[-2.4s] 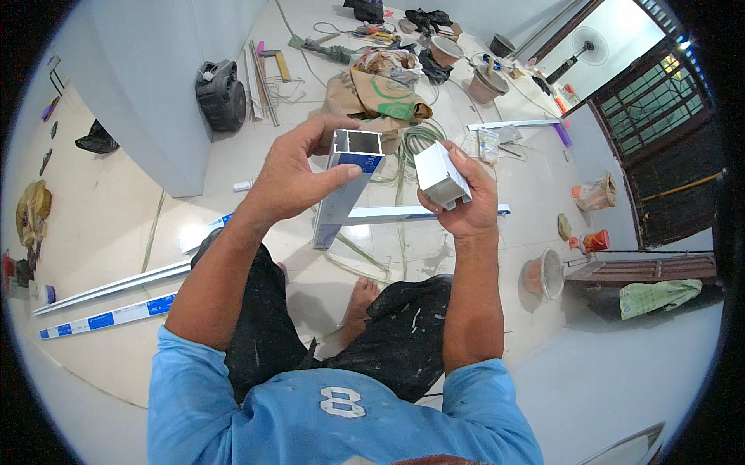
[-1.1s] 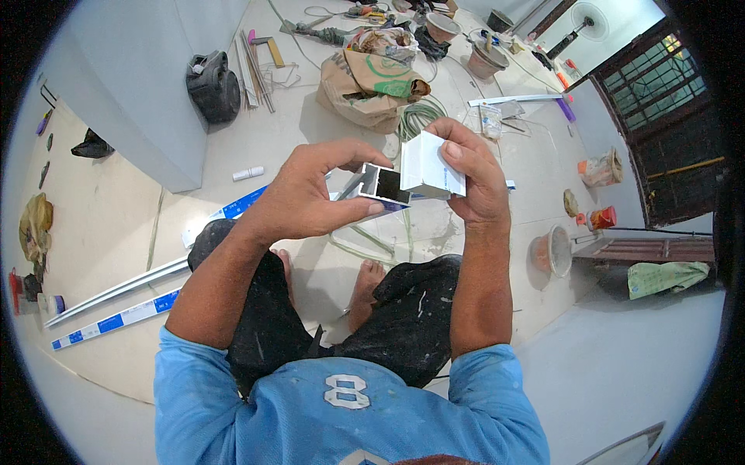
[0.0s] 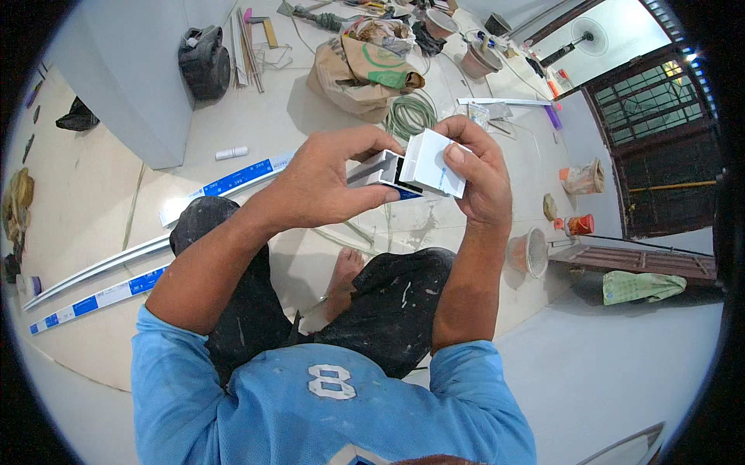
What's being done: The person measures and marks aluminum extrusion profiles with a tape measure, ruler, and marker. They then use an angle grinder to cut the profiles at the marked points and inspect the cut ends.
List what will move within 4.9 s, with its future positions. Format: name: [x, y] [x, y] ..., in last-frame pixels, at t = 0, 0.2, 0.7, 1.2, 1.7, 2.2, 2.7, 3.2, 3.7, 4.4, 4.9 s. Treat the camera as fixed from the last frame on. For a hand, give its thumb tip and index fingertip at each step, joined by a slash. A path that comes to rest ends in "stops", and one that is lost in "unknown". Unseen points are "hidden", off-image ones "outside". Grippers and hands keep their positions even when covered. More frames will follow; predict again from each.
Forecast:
long aluminum profile with blue film: [378, 174] [382, 180] [401, 251] [363, 263] [359, 266] [352, 264] [357, 263] [360, 265] [356, 262] stops
short white aluminum profile offcut: [434, 164] [438, 176] [447, 274] [412, 331] [401, 338] [397, 340] [389, 341] [387, 340] [389, 338] [387, 337] [382, 336]
left hand: [389, 199]/[399, 155] [390, 209]/[402, 167] [399, 278]/[428, 236] [366, 326]/[398, 277] [359, 338]/[397, 287] [361, 333]/[395, 289] [369, 346]/[388, 288] [379, 360]/[387, 288] [377, 350]/[388, 286] [384, 351]/[386, 285] [376, 345]/[383, 283]
right hand: [449, 150]/[431, 134] [452, 164]/[436, 145] [456, 277]/[461, 250] [412, 340]/[426, 317] [397, 349]/[419, 325] [394, 355]/[424, 318] [384, 357]/[418, 320] [383, 359]/[413, 320] [399, 351]/[415, 312] [391, 350]/[408, 311] [404, 356]/[415, 305]

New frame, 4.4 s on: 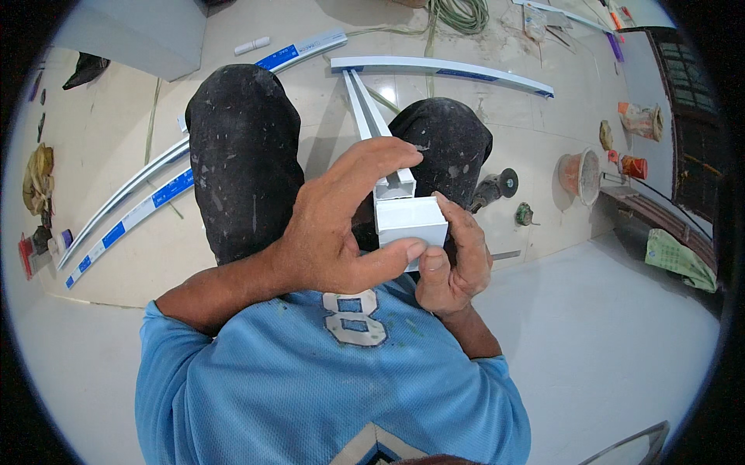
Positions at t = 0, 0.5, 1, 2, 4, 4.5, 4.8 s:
long aluminum profile with blue film: [372, 123] [376, 121] [389, 158] [359, 114] [345, 122] stops
short white aluminum profile offcut: [411, 229] [405, 226] [367, 216] [396, 218] stops
black marker pen with white cap: hidden hidden [446, 275] [570, 209] [460, 247] [451, 227] [452, 203]
left hand: [404, 248]/[413, 157] [396, 238]/[410, 154] [375, 222]/[359, 123] [388, 227]/[395, 142] [390, 233]/[393, 153] [388, 227]/[392, 147] [388, 230]/[394, 145]
right hand: [415, 248]/[442, 197] [430, 257]/[451, 190] [469, 244]/[472, 252] [523, 193]/[523, 168] [421, 199]/[424, 185] [414, 192]/[415, 177] [416, 187]/[418, 176]

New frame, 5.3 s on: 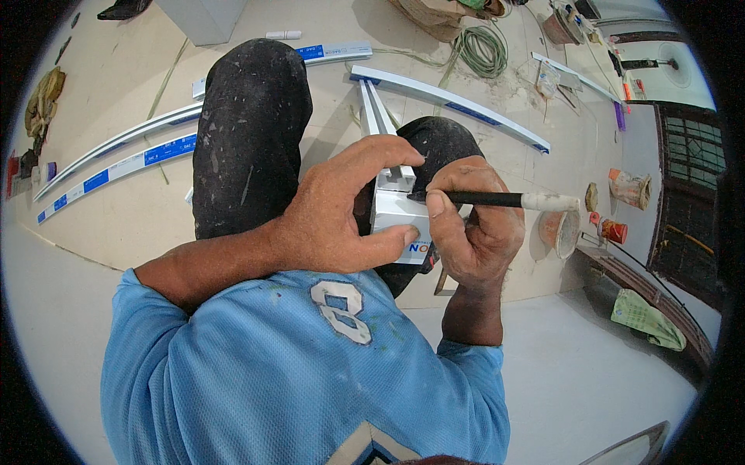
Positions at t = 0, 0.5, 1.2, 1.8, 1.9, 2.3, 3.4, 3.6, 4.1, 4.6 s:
long aluminum profile with blue film: [377, 121] [377, 121] [342, 81] [415, 21] [415, 22] [329, 39] [335, 96] [335, 93] [298, 91] [298, 91]
short white aluminum profile offcut: [402, 223] [402, 225] [469, 172] [530, 145] [535, 146] [550, 142] [499, 118] [498, 119] [455, 101] [447, 138]
black marker pen with white cap: [494, 199] [495, 231] [517, 222] [549, 209] [554, 208] [572, 208] [525, 169] [523, 177] [452, 155] hidden
metal try square with brown handle: [441, 289] [441, 289] [441, 289] [441, 289] [441, 289] [441, 289] [441, 289] [441, 289] [441, 289] [457, 307]
left hand: [398, 234]/[414, 160] [395, 233]/[412, 160] [381, 126]/[377, 39] [458, 10]/outside [461, 14]/outside outside [239, 77]/[240, 82] [218, 61]/[224, 66] [374, 102]/[407, 41] [432, 155]/[452, 126]
right hand: [431, 196]/[436, 187] [472, 211]/[455, 189] [465, 199]/[509, 158] [524, 160]/[560, 146] [533, 162]/[565, 149] [554, 165]/[584, 157] [491, 138]/[537, 114] [485, 136]/[532, 115] [432, 130]/[477, 98] [452, 287]/[456, 290]

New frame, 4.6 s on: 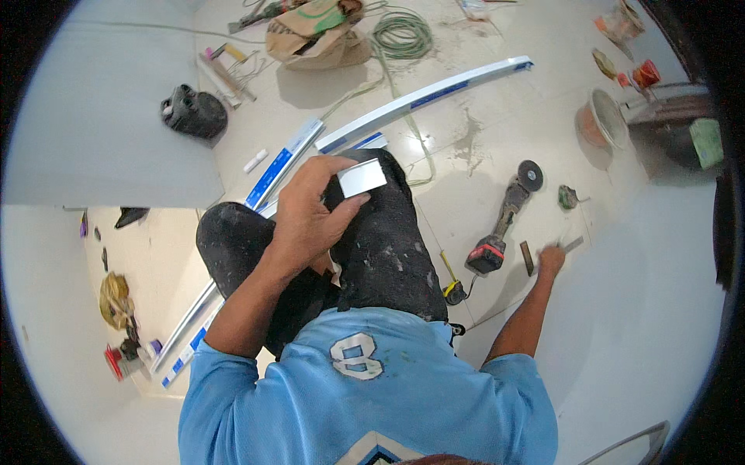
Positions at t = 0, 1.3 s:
short white aluminum profile offcut: [362, 178] [332, 190]
metal try square with brown handle: [547, 257] [537, 167]
left hand: [364, 201]/[356, 168] [335, 213]/[316, 184]
right hand: [529, 244]/[536, 243] [536, 181]/[534, 185]

